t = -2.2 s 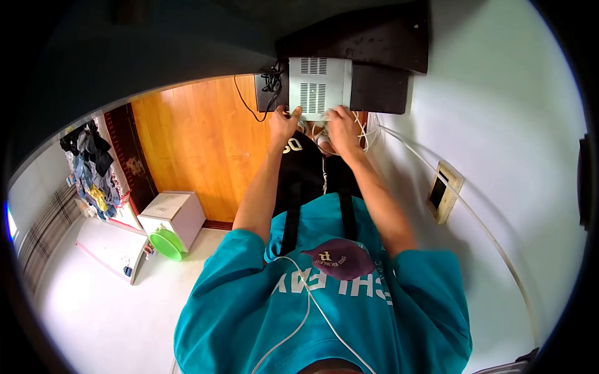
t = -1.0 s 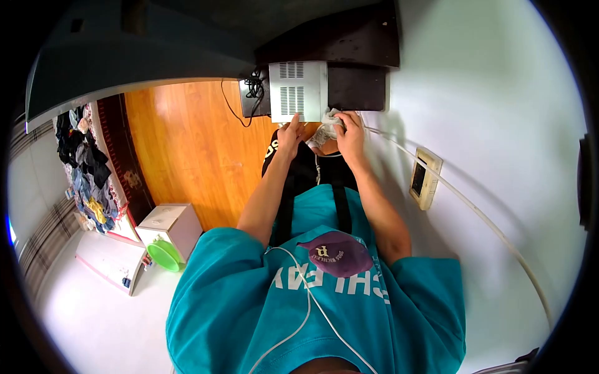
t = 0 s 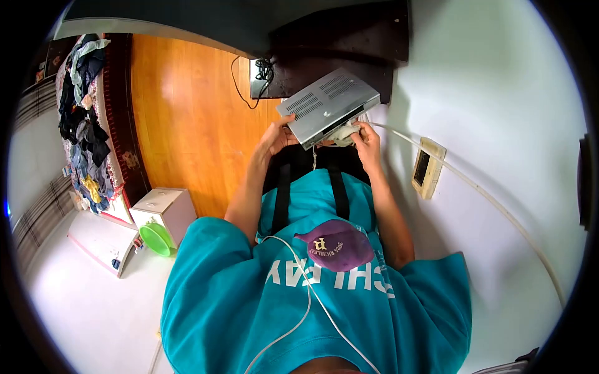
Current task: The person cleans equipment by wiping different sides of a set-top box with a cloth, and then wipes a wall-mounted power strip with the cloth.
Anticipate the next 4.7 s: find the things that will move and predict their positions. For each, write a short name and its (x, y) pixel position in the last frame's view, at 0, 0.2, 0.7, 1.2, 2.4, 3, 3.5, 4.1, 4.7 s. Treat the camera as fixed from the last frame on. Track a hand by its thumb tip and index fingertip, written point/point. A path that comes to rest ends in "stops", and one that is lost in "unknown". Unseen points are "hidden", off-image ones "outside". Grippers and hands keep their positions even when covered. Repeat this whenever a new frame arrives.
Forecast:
silver set-top box: (328, 106) (332, 104) (324, 91) (321, 91) (320, 84) (323, 86) (326, 91) (337, 88) (337, 87)
light grey cleaning cloth: (343, 134) (345, 129) (350, 100) (344, 92) (299, 95) (295, 98) (321, 96) (312, 98) (305, 98)
left hand: (292, 113)/(300, 119) (291, 102)/(299, 111) (283, 88)/(288, 94) (275, 86)/(280, 88) (290, 102)/(284, 85) (288, 101)/(284, 85) (297, 100)/(292, 81) (301, 96)/(300, 80) (297, 95)/(296, 76)
right hand: (350, 134)/(350, 125) (353, 128)/(354, 118) (356, 105)/(357, 95) (351, 95)/(351, 86) (307, 93)/(305, 84) (304, 96)/(302, 86) (327, 98)/(327, 89) (317, 98)/(314, 87) (313, 99)/(308, 89)

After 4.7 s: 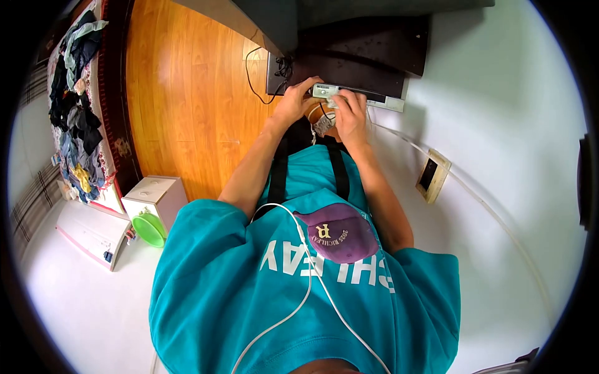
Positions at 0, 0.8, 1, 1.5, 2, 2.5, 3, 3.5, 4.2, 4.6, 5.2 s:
light grey cleaning cloth: (331, 104) (327, 110) (322, 107) (326, 109) (316, 104) (316, 101) (317, 93) (328, 106) (317, 96) (317, 100) (318, 103)
right hand: (338, 105)/(335, 96) (332, 111)/(330, 102) (328, 110)/(325, 100) (335, 108)/(333, 98) (321, 104)/(319, 95) (320, 102)/(317, 92) (322, 102)/(316, 91) (335, 107)/(331, 97) (322, 100)/(317, 88) (324, 101)/(317, 90) (323, 106)/(317, 96)

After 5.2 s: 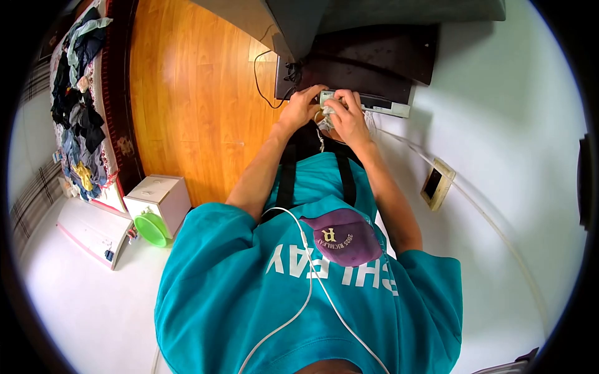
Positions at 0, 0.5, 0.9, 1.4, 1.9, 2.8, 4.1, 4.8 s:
silver set-top box: (366, 102) (367, 102) (367, 102) (367, 100) (365, 100) (365, 103) (365, 99) (382, 106)
light grey cleaning cloth: (328, 110) (328, 107) (329, 108) (333, 110) (339, 109) (327, 117) (340, 115) (343, 119)
left hand: (321, 108)/(325, 89) (322, 106)/(326, 88) (319, 106)/(325, 88) (323, 105)/(325, 88) (324, 106)/(325, 89) (319, 109)/(324, 91) (325, 109)/(324, 91) (337, 109)/(344, 93)
right hand: (332, 113)/(327, 103) (334, 104)/(329, 93) (336, 110)/(328, 101) (337, 112)/(331, 100) (346, 115)/(341, 102) (336, 114)/(329, 102) (350, 117)/(345, 102) (350, 120)/(345, 107)

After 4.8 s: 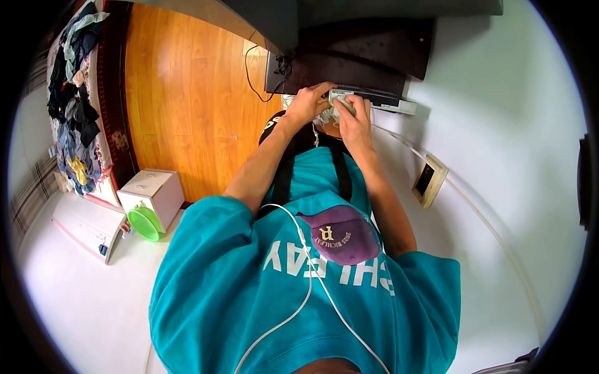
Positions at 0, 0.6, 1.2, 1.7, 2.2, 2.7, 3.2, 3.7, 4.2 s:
silver set-top box: (373, 100) (373, 98) (373, 96) (373, 103) (354, 97) (354, 102) (354, 101) (335, 93) (332, 94)
light grey cleaning cloth: (332, 112) (330, 110) (351, 108) (334, 112) (355, 114) (341, 111) (330, 117) (365, 114) (366, 118)
left hand: (328, 102)/(334, 86) (326, 101)/(333, 83) (334, 101)/(335, 83) (328, 102)/(332, 86) (313, 100)/(313, 84) (324, 107)/(327, 90) (322, 108)/(328, 90) (305, 102)/(307, 85) (322, 101)/(330, 80)
right hand: (340, 113)/(335, 101) (338, 109)/(332, 94) (359, 112)/(351, 100) (343, 113)/(334, 101) (364, 115)/(359, 101) (347, 114)/(342, 100) (337, 113)/(331, 99) (373, 116)/(372, 100) (374, 116)/(376, 101)

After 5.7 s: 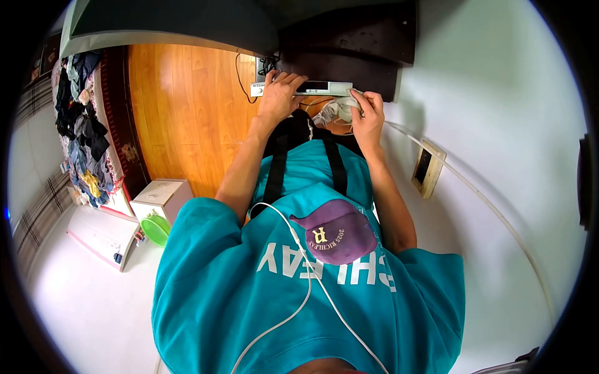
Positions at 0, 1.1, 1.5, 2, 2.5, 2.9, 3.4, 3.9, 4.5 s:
light grey cleaning cloth: (343, 108) (339, 110) (346, 110) (332, 109) (359, 103) (346, 94) (330, 96) (345, 96) (326, 99)
left hand: (304, 97)/(304, 79) (328, 99)/(327, 83) stops
right hand: (354, 107)/(352, 92) (353, 111)/(344, 96) (353, 109)/(347, 96) (346, 107)/(340, 93) (367, 109)/(365, 94) (348, 98)/(345, 87) (341, 100)/(338, 90) (350, 98)/(347, 87) (332, 99)/(329, 89)

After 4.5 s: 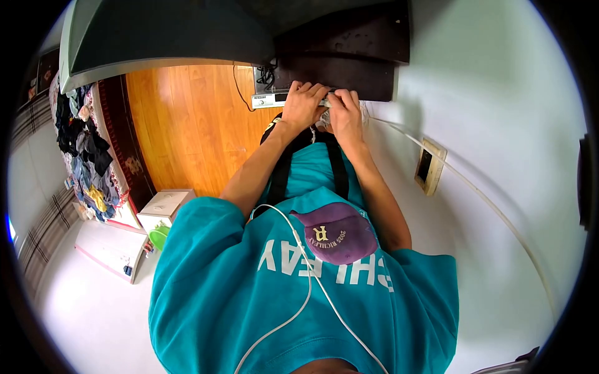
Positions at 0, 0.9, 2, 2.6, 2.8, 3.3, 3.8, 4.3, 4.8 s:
light grey cleaning cloth: (327, 106) (353, 117) (341, 101) (344, 104) (325, 109) (342, 101) (326, 104) (332, 105) (346, 109)
left hand: (327, 107)/(327, 91) (328, 107)/(326, 90) (326, 108)/(326, 92) (326, 110)/(325, 93) (327, 108)/(326, 92) (326, 108)/(325, 93) (326, 107)/(325, 92) (327, 108)/(324, 91) (287, 107)/(270, 82)
right hand: (333, 105)/(329, 96) (362, 116)/(360, 106) (345, 105)/(342, 96) (345, 108)/(343, 100) (331, 110)/(329, 101) (345, 104)/(345, 93) (331, 102)/(330, 95) (335, 106)/(336, 98) (350, 105)/(351, 98)

